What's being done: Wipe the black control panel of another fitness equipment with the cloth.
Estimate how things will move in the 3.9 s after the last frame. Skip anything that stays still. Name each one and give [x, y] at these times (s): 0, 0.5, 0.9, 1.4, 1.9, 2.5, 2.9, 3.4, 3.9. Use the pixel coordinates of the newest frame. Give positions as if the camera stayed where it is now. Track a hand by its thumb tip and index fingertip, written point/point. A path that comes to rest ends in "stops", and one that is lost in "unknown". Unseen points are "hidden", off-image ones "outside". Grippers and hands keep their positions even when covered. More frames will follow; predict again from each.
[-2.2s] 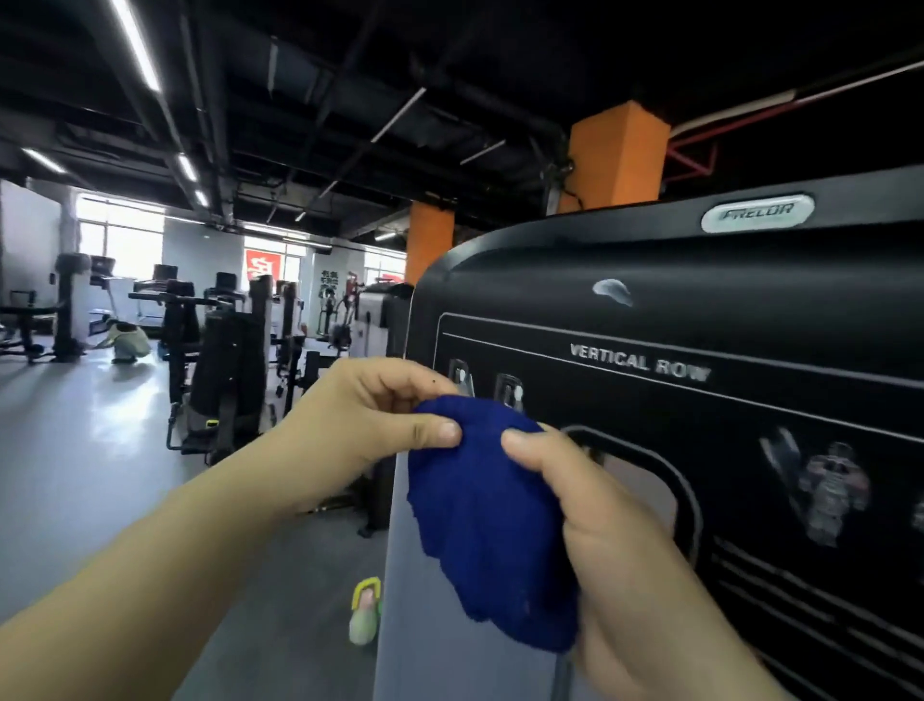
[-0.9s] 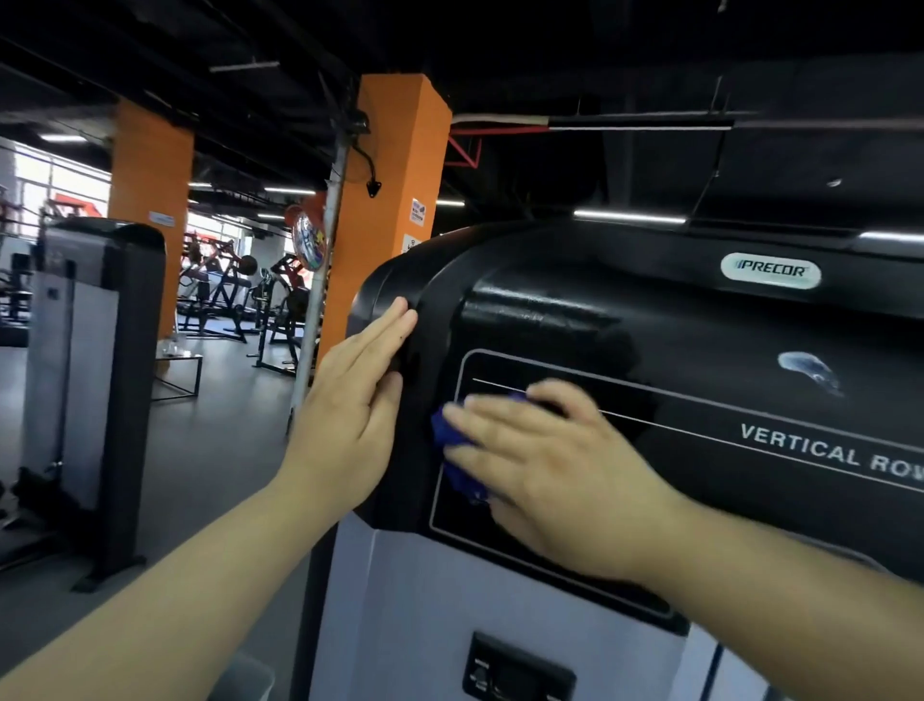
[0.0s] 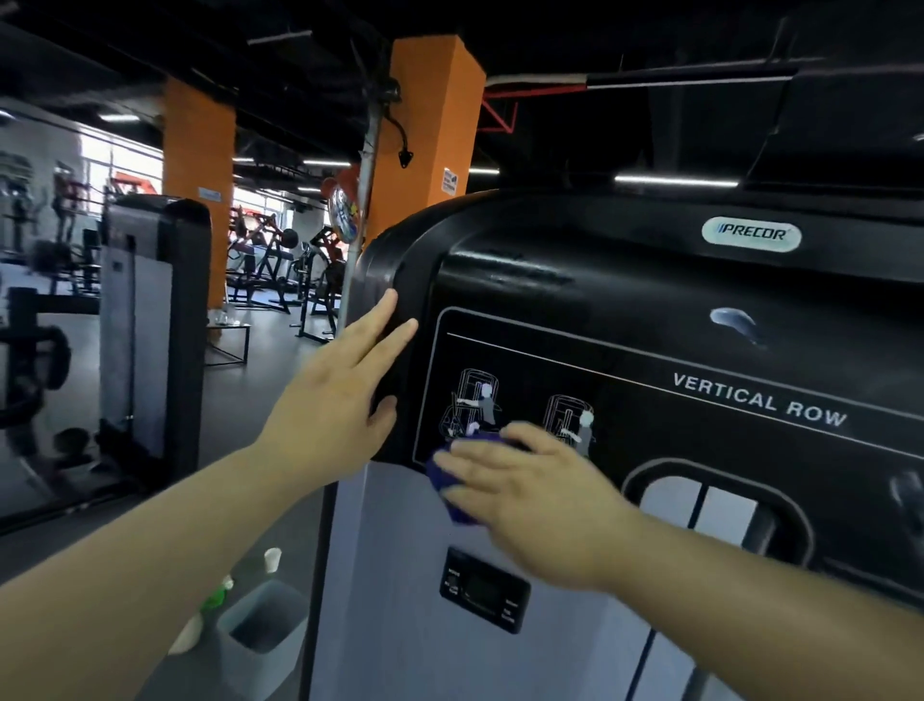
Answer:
blue cleaning cloth: [453, 481] [540, 338] [461, 295] [546, 315] [550, 417] [585, 430] [637, 418] [706, 368] [766, 390]
left hand: [389, 404]/[406, 321] [430, 328]/[447, 249] [427, 315]/[442, 255] [462, 316]/[482, 259] [488, 339]/[511, 276] [517, 325]/[527, 280] [582, 309]/[597, 281] stops
right hand: [502, 532]/[459, 494] [565, 384]/[542, 337] [471, 327]/[458, 267] [555, 366]/[540, 309] [564, 484]/[539, 415] [609, 490]/[581, 422] [651, 480]/[630, 390] [720, 417]/[693, 326] [789, 454]/[757, 359]

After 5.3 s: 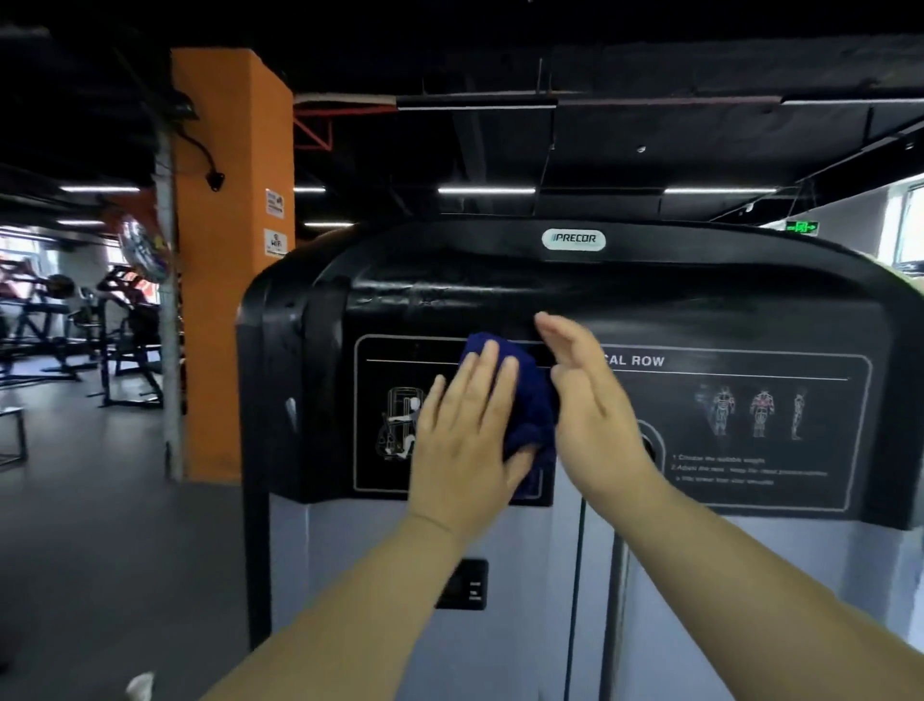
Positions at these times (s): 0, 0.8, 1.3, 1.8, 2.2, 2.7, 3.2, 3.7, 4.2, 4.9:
blue cleaning cloth: [520, 397] [385, 374] [468, 346] [575, 365] [554, 354] [630, 329] [611, 365] [652, 314] [550, 330] [766, 323]
left hand: [525, 434]/[507, 354] [431, 395]/[397, 336] [515, 368]/[474, 310] [602, 407]/[598, 342] [539, 353]/[514, 290] [641, 329]/[611, 289] [584, 359]/[591, 306] [660, 300]/[633, 269] [481, 331]/[492, 288] [647, 315]/[650, 290]
right hand: [557, 365]/[532, 312] [611, 399]/[593, 336] [640, 391]/[623, 328] [764, 373]/[766, 312] [756, 372]/[758, 317] [720, 362]/[710, 307] [687, 378]/[681, 322] [616, 408]/[638, 330] [551, 373]/[538, 340] [743, 354]/[774, 296]

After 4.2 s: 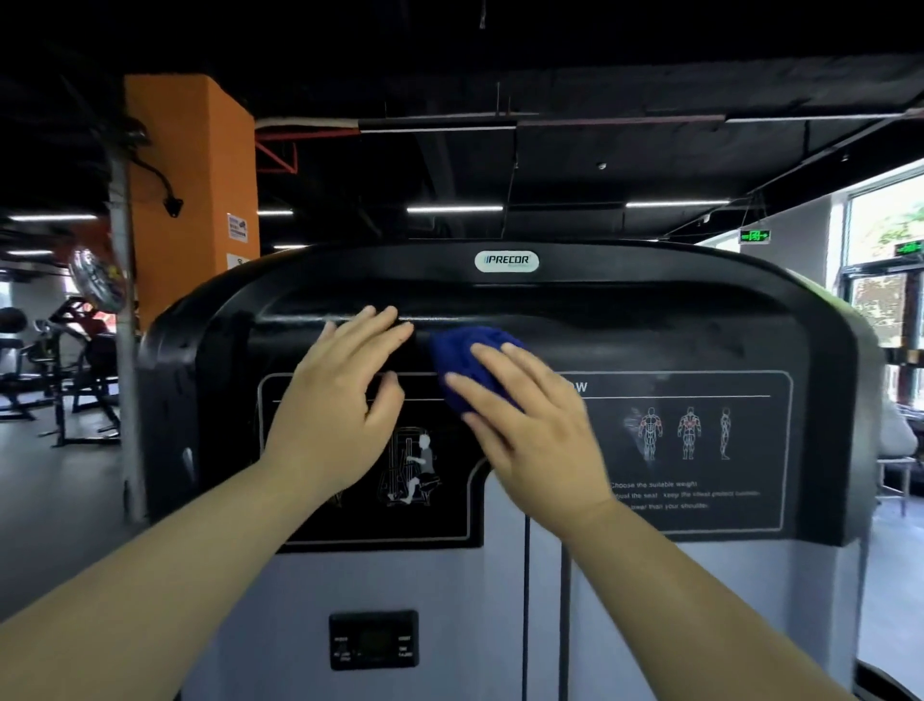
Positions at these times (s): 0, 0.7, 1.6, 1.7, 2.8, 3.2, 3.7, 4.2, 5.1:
blue cleaning cloth: [469, 361] [687, 344] [765, 366] [740, 435] [708, 425] [522, 408] [512, 327] [436, 507] [396, 447]
left hand: [390, 368]/[406, 319] [568, 341]/[575, 314] [566, 337]/[574, 306] [564, 339]/[573, 306] [504, 470]/[526, 418] [537, 475]/[538, 386] [559, 364]/[539, 311] [429, 555]/[463, 520] [424, 492]/[425, 432]
right hand: [472, 407]/[457, 372] [667, 376]/[693, 317] [748, 405]/[775, 356] [718, 480]/[742, 428] [694, 461]/[724, 403] [519, 442]/[528, 373] [644, 384]/[631, 336] [621, 429]/[610, 374] [505, 462]/[477, 411]

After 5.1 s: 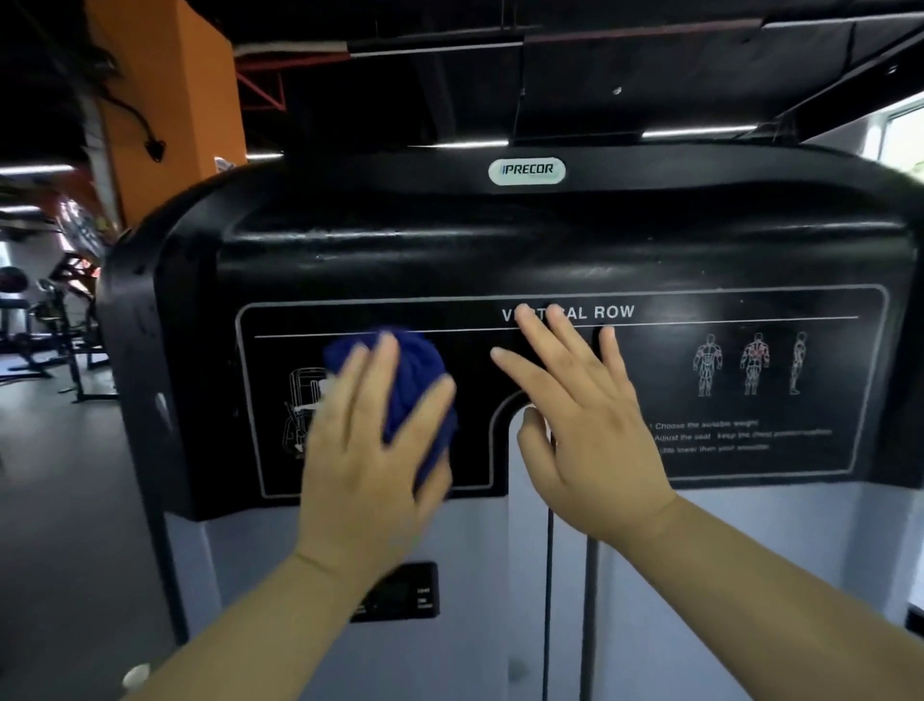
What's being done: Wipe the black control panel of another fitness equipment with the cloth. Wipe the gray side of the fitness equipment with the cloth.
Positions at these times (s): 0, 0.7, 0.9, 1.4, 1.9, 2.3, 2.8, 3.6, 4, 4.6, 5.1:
blue cleaning cloth: [404, 387] [372, 448] [295, 433] [284, 558] [325, 561] [350, 509] [388, 547] [318, 601] [443, 520] [468, 493] [471, 484]
left hand: [438, 438]/[438, 369] [391, 482]/[386, 417] [321, 448]/[273, 395] [307, 573]/[294, 521] [345, 564]/[331, 514] [350, 515]/[348, 468] [388, 558]/[394, 515] [324, 607]/[308, 570] [417, 530]/[426, 467] [369, 591]/[379, 538] [379, 608]/[383, 534]
right hand: [532, 402]/[498, 343] [491, 432]/[447, 375] [445, 480]/[406, 423] [425, 493]/[394, 468] [449, 560]/[409, 517] [465, 582]/[425, 496] [465, 560]/[436, 505] [471, 626]/[444, 529] [456, 605]/[464, 533] [462, 515]/[456, 490] [451, 513]/[425, 469]

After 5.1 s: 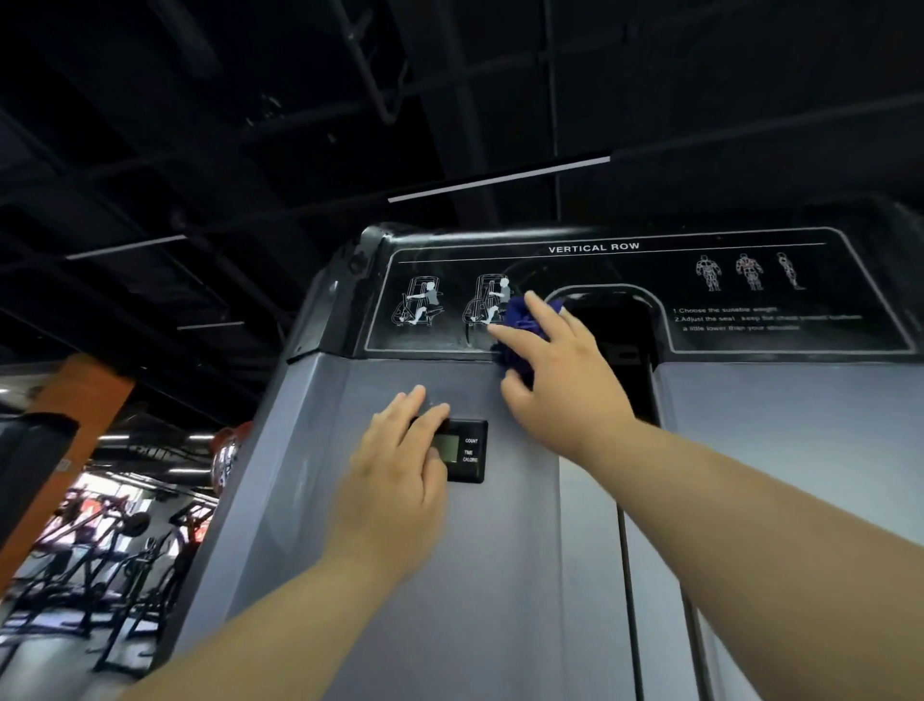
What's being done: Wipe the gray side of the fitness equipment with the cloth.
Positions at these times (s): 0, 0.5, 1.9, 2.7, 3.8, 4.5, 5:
blue cleaning cloth: [523, 332] [736, 379] [843, 361] [919, 537] [830, 495] [564, 566] [427, 606]
left hand: [426, 446]/[442, 404] [559, 461]/[574, 418] [774, 539]/[725, 458] [784, 555]/[723, 473] [676, 656]/[662, 568] [471, 638]/[466, 533] [333, 678]/[325, 575]
right hand: [505, 363]/[488, 319] [729, 416]/[706, 325] [855, 404]/[808, 353] outside/[897, 547] [852, 540]/[807, 464] [613, 625]/[557, 565] [479, 673]/[431, 625]

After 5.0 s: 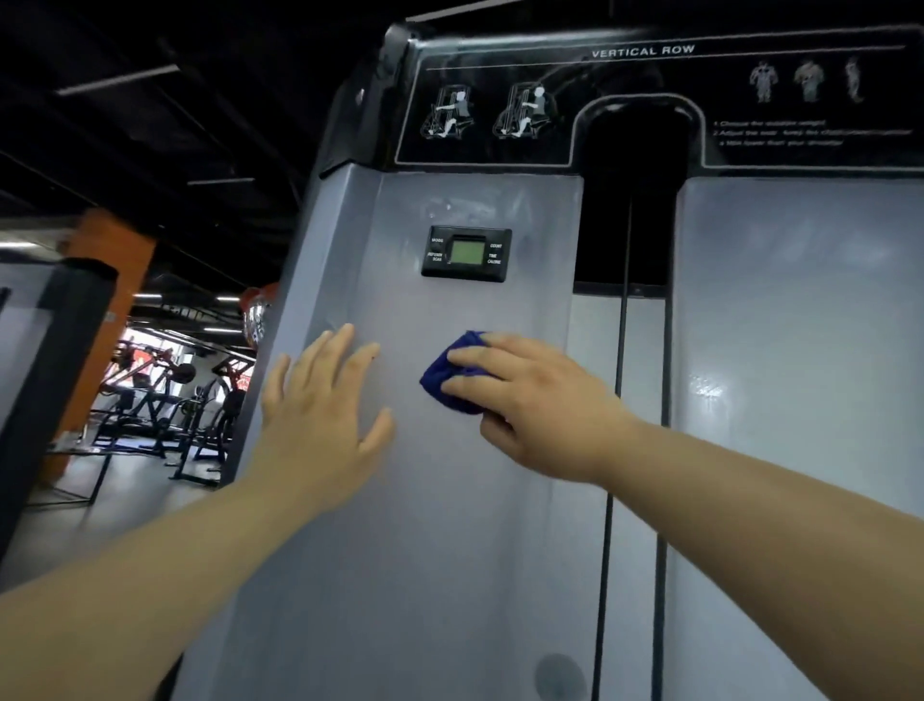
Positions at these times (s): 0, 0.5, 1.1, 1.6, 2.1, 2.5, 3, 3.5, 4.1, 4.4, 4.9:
blue cleaning cloth: [455, 373] [390, 286] [373, 269] [475, 327] [486, 422] [496, 431] [445, 492] [377, 577] [542, 425] [590, 525] [917, 475]
left hand: [384, 410]/[371, 353] [352, 423]/[334, 367] [337, 430]/[326, 378] [380, 433]/[369, 360] [483, 504]/[487, 402] [447, 441]/[476, 417] [446, 511]/[443, 480] [403, 603]/[399, 546] [554, 440]/[550, 399] [604, 548]/[646, 531] [709, 473]/[717, 418]
right hand: [494, 417]/[458, 387] [427, 312]/[387, 285] [396, 309]/[364, 282] [503, 383]/[469, 348] [524, 449]/[461, 413] [529, 483]/[518, 383] [508, 543]/[519, 401] [512, 596]/[510, 445] [684, 556]/[648, 504] [795, 603]/[719, 550] [898, 469]/[909, 400]

